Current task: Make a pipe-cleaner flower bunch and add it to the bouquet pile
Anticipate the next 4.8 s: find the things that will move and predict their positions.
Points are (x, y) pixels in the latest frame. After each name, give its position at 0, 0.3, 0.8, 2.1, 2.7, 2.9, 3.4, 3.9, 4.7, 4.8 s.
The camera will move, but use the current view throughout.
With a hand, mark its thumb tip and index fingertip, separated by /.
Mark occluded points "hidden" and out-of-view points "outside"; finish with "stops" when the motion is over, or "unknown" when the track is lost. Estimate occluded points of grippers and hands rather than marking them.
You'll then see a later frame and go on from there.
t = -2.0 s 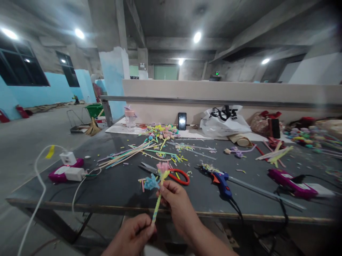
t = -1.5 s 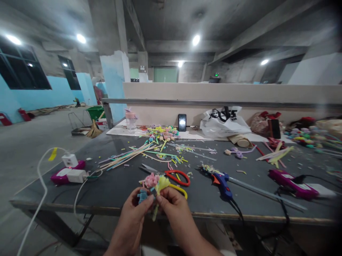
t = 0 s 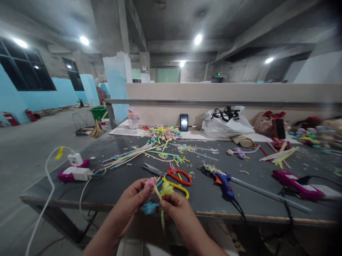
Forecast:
pink, yellow and blue pipe-cleaner flower sprig: (158, 195) (156, 200) (164, 189) (168, 187) (172, 189) (170, 188) (176, 185) (175, 189) (166, 160) (165, 147)
left hand: (150, 187)/(155, 182) (156, 194)/(154, 185) (137, 186)/(144, 179) (164, 203)/(163, 212) (168, 207)/(168, 215) (171, 210)/(173, 209) (176, 227)/(176, 223) (166, 230)/(170, 236) (171, 188)/(170, 191) (165, 167)/(164, 173)
right hand: (157, 201)/(160, 202) (157, 207)/(162, 207) (167, 197)/(166, 195) (167, 196)/(163, 193) (167, 194)/(166, 195) (166, 194)/(167, 198) (172, 187)/(171, 194) (172, 194)/(174, 196) (162, 163)/(164, 169) (162, 153)/(160, 158)

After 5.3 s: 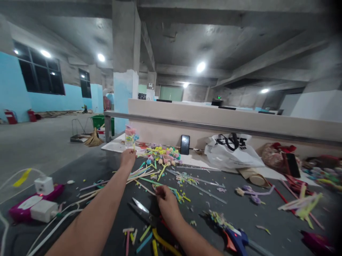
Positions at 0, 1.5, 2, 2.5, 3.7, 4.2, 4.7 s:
pink, yellow and blue pipe-cleaner flower sprig: (131, 139) hidden hidden (150, 138) (188, 172) (187, 172) (191, 173)
right hand: (160, 197)/(156, 192) (158, 205)/(151, 199) (157, 203)/(151, 199) (157, 201)/(151, 197) (181, 169)/(179, 172) (178, 170)/(176, 170) (180, 170)/(179, 171)

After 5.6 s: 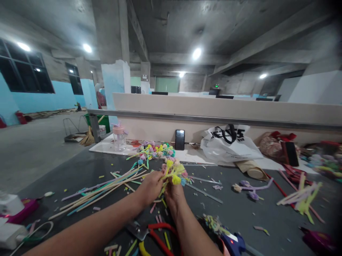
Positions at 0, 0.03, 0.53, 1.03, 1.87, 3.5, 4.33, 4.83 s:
multicolored pipe-cleaner flower bouquet: (158, 151) (158, 151) (158, 151) (178, 171) (177, 169) (182, 171) (181, 171) (179, 171)
left hand: (163, 180)/(164, 185) (164, 181)/(164, 186) (163, 180)/(165, 180) (144, 152)/(143, 150) (145, 153)/(145, 154) (153, 153)/(152, 151) (151, 154)/(150, 152) unknown

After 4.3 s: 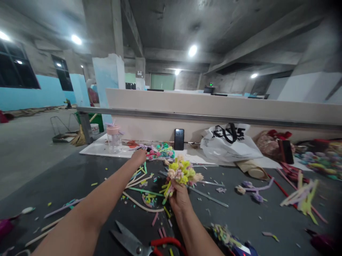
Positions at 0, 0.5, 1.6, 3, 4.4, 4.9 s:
bunch of keys with black fob: hidden (143, 148) (143, 148) (104, 168) stops

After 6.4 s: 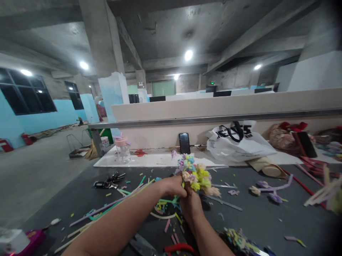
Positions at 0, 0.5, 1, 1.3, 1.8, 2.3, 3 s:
multicolored pipe-cleaner flower bouquet: (194, 176) (168, 148) (161, 152) (161, 151) (160, 152) (164, 152) (164, 152)
left hand: (184, 196)/(189, 188) (167, 158)/(166, 156) (157, 158)/(156, 155) (154, 156)/(154, 154) (151, 158)/(151, 151) (159, 147)/(159, 144) unknown
right hand: (186, 180)/(182, 176) (171, 188)/(173, 179) (170, 191)/(172, 179) (170, 191)/(171, 179) (170, 191)/(171, 180) (171, 192)/(171, 180) (172, 194)/(171, 181)

